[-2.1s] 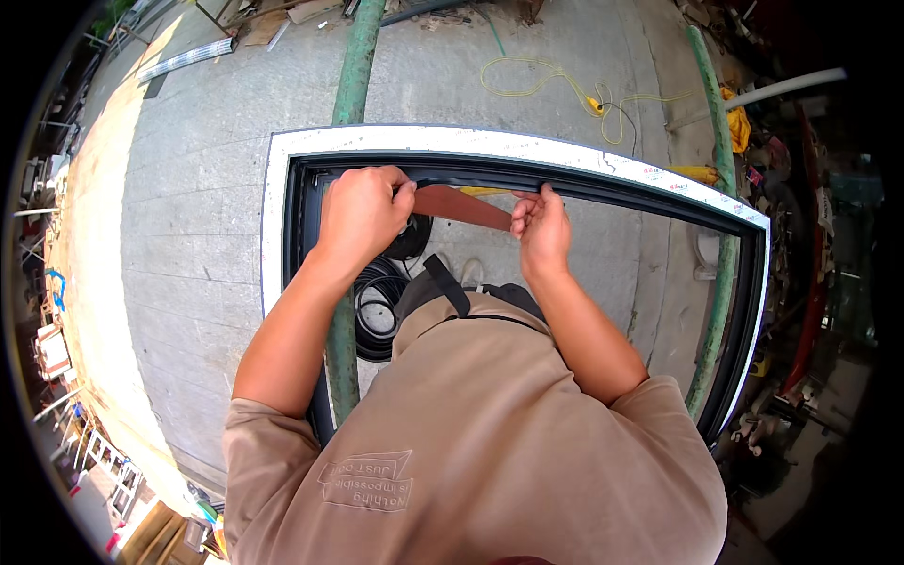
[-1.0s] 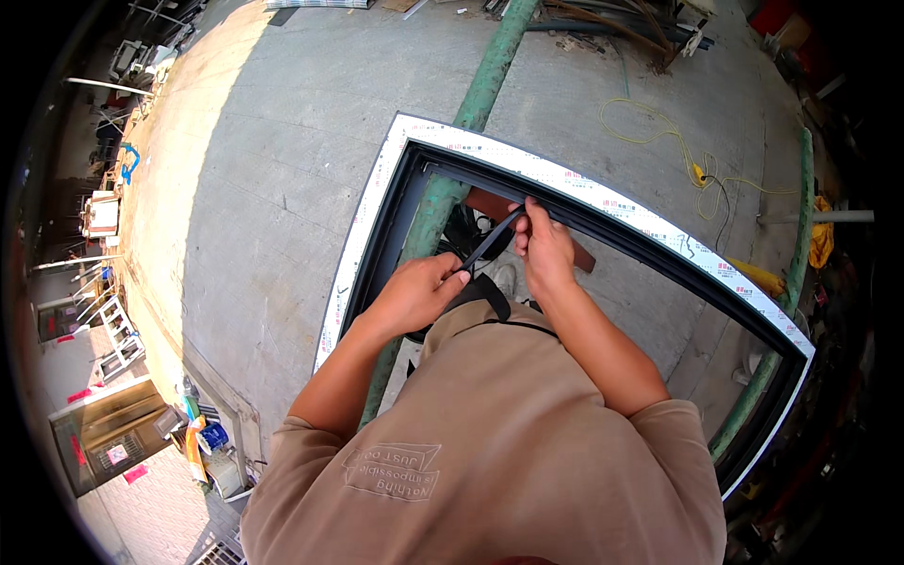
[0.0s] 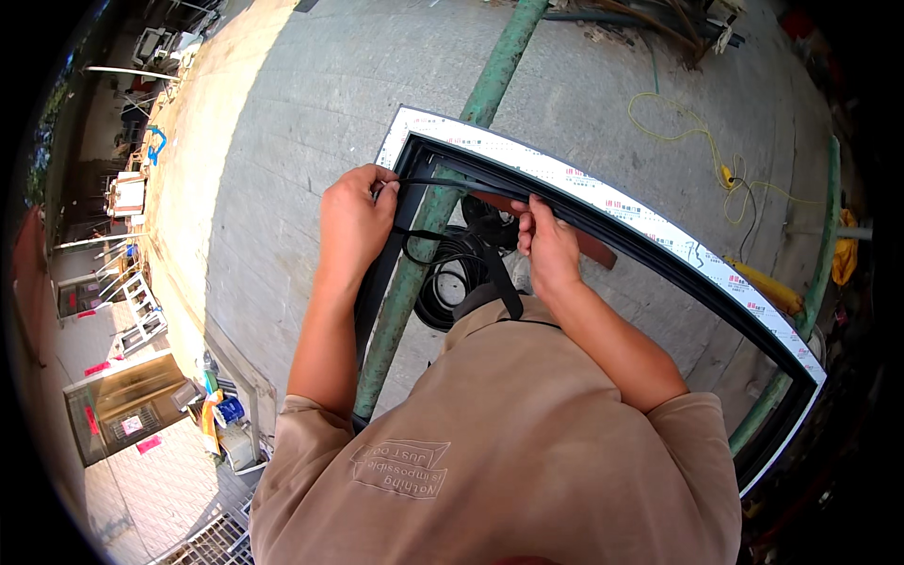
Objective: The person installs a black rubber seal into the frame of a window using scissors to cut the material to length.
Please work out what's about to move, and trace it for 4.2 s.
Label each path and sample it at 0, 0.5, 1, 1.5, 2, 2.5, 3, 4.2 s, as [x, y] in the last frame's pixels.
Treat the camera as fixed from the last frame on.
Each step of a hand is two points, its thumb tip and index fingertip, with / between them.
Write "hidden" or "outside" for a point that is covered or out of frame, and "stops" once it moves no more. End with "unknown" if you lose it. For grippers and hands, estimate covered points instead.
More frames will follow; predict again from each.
black rubber seal strip: [431, 181] [440, 176] [441, 173] [421, 191] [406, 196] [407, 197] [406, 198] [438, 219]
large black scissors: hidden hidden hidden outside outside [652, 558] [659, 557] [825, 339]
left hand: [392, 186]/[390, 177] [420, 177]/[420, 172] [417, 173]/[416, 168] [409, 167]/[405, 161] [404, 156]/[399, 146] [407, 159]/[402, 150] [408, 157]/[403, 148] [417, 171]/[410, 172]
right hand: [533, 195]/[517, 207] [533, 194]/[518, 207] [530, 195]/[513, 206] [572, 270]/[558, 279] [712, 531]/[710, 535] [636, 563]/[640, 564] [639, 560]/outside [797, 344]/[807, 322]

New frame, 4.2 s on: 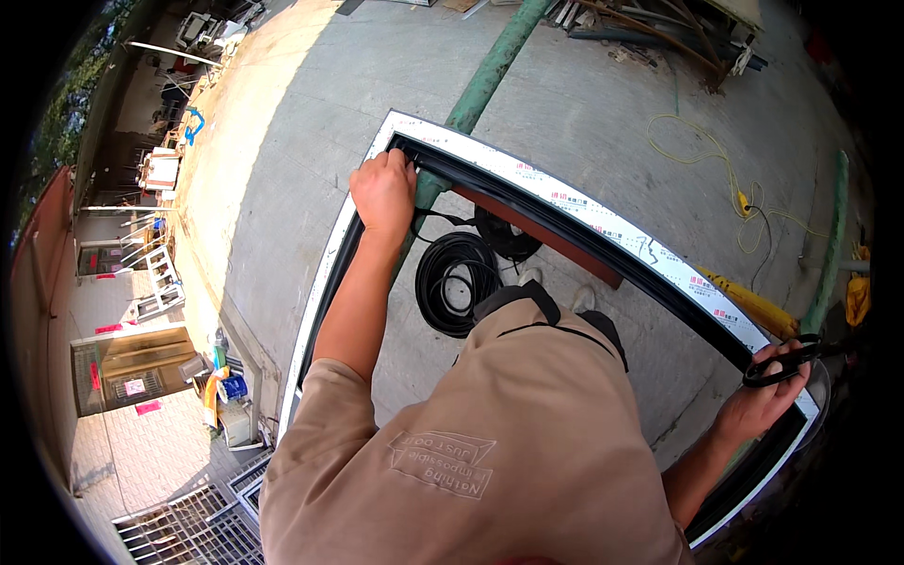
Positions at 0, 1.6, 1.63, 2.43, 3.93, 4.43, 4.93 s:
black rubber seal strip: [424, 212] [423, 209] [423, 209] [416, 183] [428, 211] [434, 212] [440, 210]
large black scissors: [805, 353] [647, 305] [647, 306] [513, 277] [476, 259] [479, 254] [482, 251]
left hand: [409, 168]/[401, 168] [412, 165]/[402, 168] [411, 165]/[402, 168] [397, 187]/[392, 187] [419, 217]/[421, 220] [427, 216]/[426, 222] [428, 217]/[429, 219]
right hand: [778, 363]/[793, 340] [621, 354]/[630, 321] [621, 354]/[630, 321] [510, 321]/[518, 305] [475, 293]/[488, 275] [480, 287]/[492, 272] [486, 283]/[497, 273]

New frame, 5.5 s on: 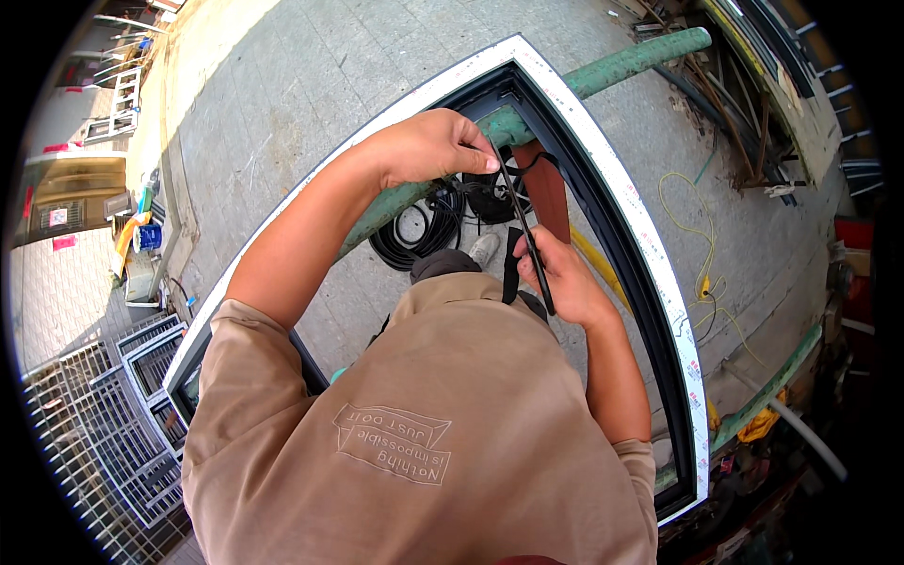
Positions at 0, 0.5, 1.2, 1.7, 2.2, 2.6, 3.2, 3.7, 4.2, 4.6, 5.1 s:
black rubber seal strip: [507, 168] [506, 164] [496, 145] [490, 115] [497, 109] [494, 102] [497, 98] [510, 123] [531, 139] [544, 151] [540, 162]
large black scissors: [524, 227] [525, 226] [609, 195] [702, 118] [672, 113] [667, 107] [665, 104] [666, 106] [682, 120] stops
left hand: [495, 170]/[487, 168] [494, 167]/[488, 167] [519, 153]/[512, 147] [505, 106]/[512, 125] [506, 104]/[501, 119] [509, 109]/[502, 126] [504, 106]/[498, 119] [511, 135]/[499, 98] [516, 154]/[507, 107] [513, 162]/[512, 110] [511, 171]/[516, 113]
right hand: [512, 262]/[523, 254] [512, 261]/[527, 255] [576, 249]/[589, 241] [692, 115]/[662, 134] [654, 110]/[639, 140] [644, 109]/[633, 147] [642, 109]/[632, 134] [644, 108]/[631, 140] [671, 131]/[650, 146] [675, 136]/[654, 147] unknown

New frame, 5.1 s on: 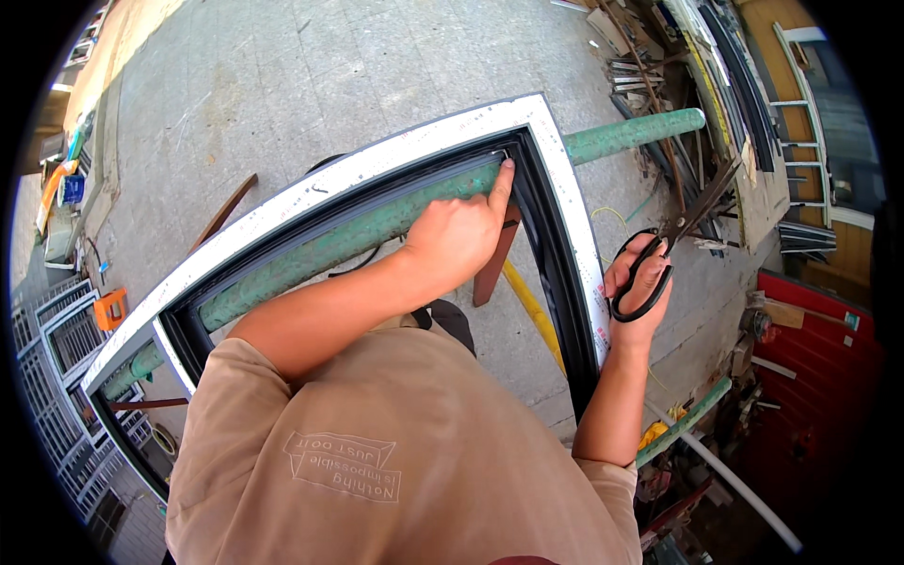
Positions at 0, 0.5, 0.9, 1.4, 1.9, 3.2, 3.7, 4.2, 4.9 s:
black rubber seal strip: [510, 223] [505, 219] [507, 213] [502, 220] [497, 231] [503, 254] [508, 273] [514, 289] [504, 263]
left hand: [475, 225]/[498, 164] [472, 224]/[495, 162] [471, 219]/[489, 157] [470, 221]/[500, 167] [467, 234]/[506, 190] [473, 256]/[521, 227] [484, 269]/[532, 245] [488, 288]/[541, 265] [481, 266]/[533, 236]

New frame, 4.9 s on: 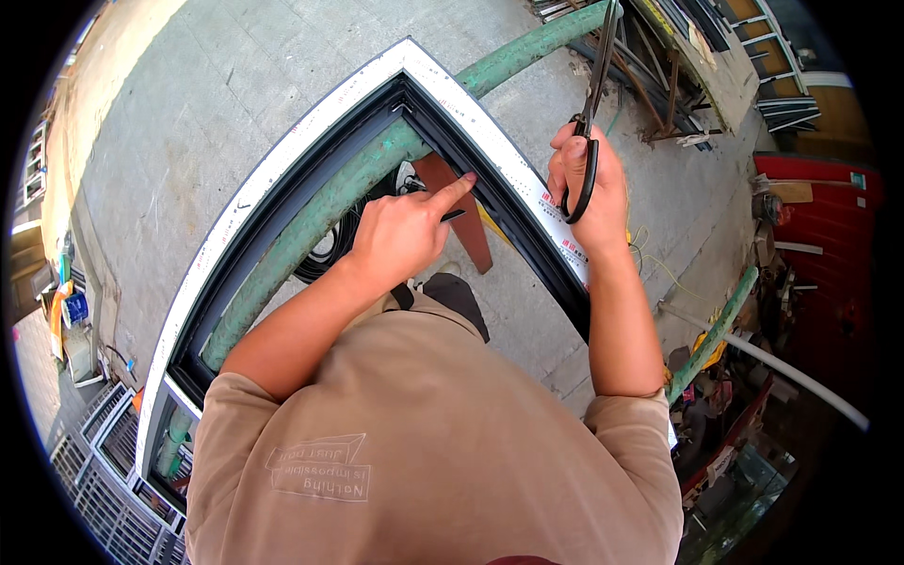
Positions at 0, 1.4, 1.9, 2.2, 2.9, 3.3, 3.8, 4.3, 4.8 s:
black rubber seal strip: [452, 215] [434, 209] [466, 241] [468, 244] [488, 278] [419, 240] [429, 232] [438, 256] [384, 233]
large black scissors: [588, 116] [581, 124] [579, 123] [576, 125] [577, 123] [576, 121] [525, 152] [500, 180] [441, 230]
left hand: [432, 226]/[471, 178] [415, 216]/[446, 160] [439, 241]/[481, 197] [443, 245]/[487, 202] [465, 281]/[511, 238] [434, 247]/[435, 218] [438, 231]/[424, 191] [448, 262]/[448, 244] [379, 253]/[390, 235]
right hand: [565, 133]/[559, 154] [555, 133]/[549, 151] [559, 129]/[551, 148] [549, 132]/[544, 148] [550, 130]/[542, 147] [547, 133]/[543, 148] [477, 209]/[503, 206] [454, 247]/[477, 234] [430, 281]/[443, 273]

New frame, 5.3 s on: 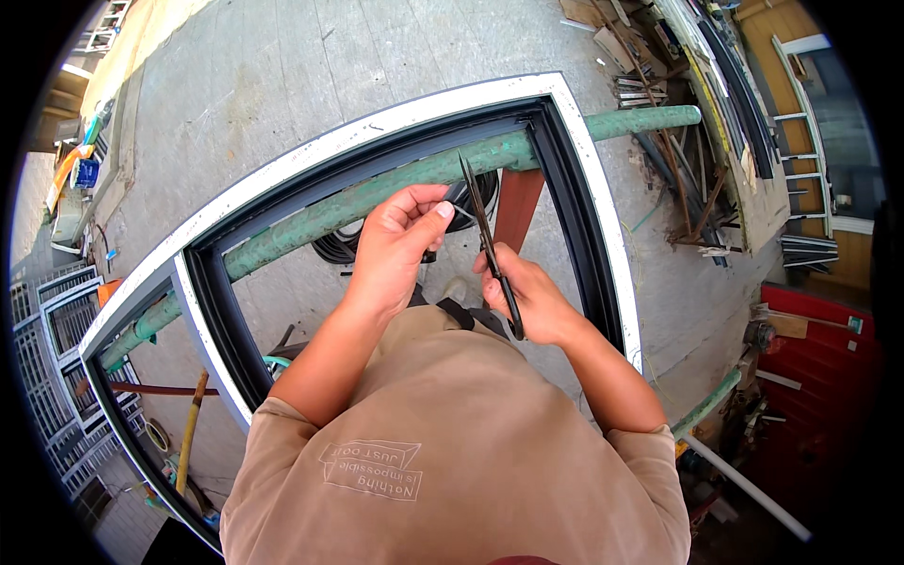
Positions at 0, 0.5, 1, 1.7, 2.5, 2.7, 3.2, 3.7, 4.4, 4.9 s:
black rubber seal strip: [455, 194] [447, 184] [451, 184] [454, 179] [498, 188] [502, 140] [499, 133] [502, 128] [512, 121] [513, 123]
large black scissors: [489, 247] [475, 239] [474, 234] [481, 227] [574, 148] [640, 135] [607, 138] [610, 133] [605, 121] [604, 120]
left hand: [447, 206]/[449, 196] [444, 196]/[445, 188] [452, 193]/[447, 188] [451, 190]/[446, 183] [491, 200]/[499, 177] [489, 159]/[500, 143] [484, 150]/[496, 136] [485, 144]/[496, 132] [492, 142]/[506, 126] [490, 144]/[508, 123]
right hand: [476, 285]/[485, 273] [460, 277]/[472, 273] [462, 268]/[468, 267] [462, 261]/[475, 264] [528, 175]/[543, 181] [589, 146]/[601, 157] [576, 153]/[591, 161] [579, 146]/[591, 157] [578, 140]/[588, 149] [576, 140]/[587, 146]

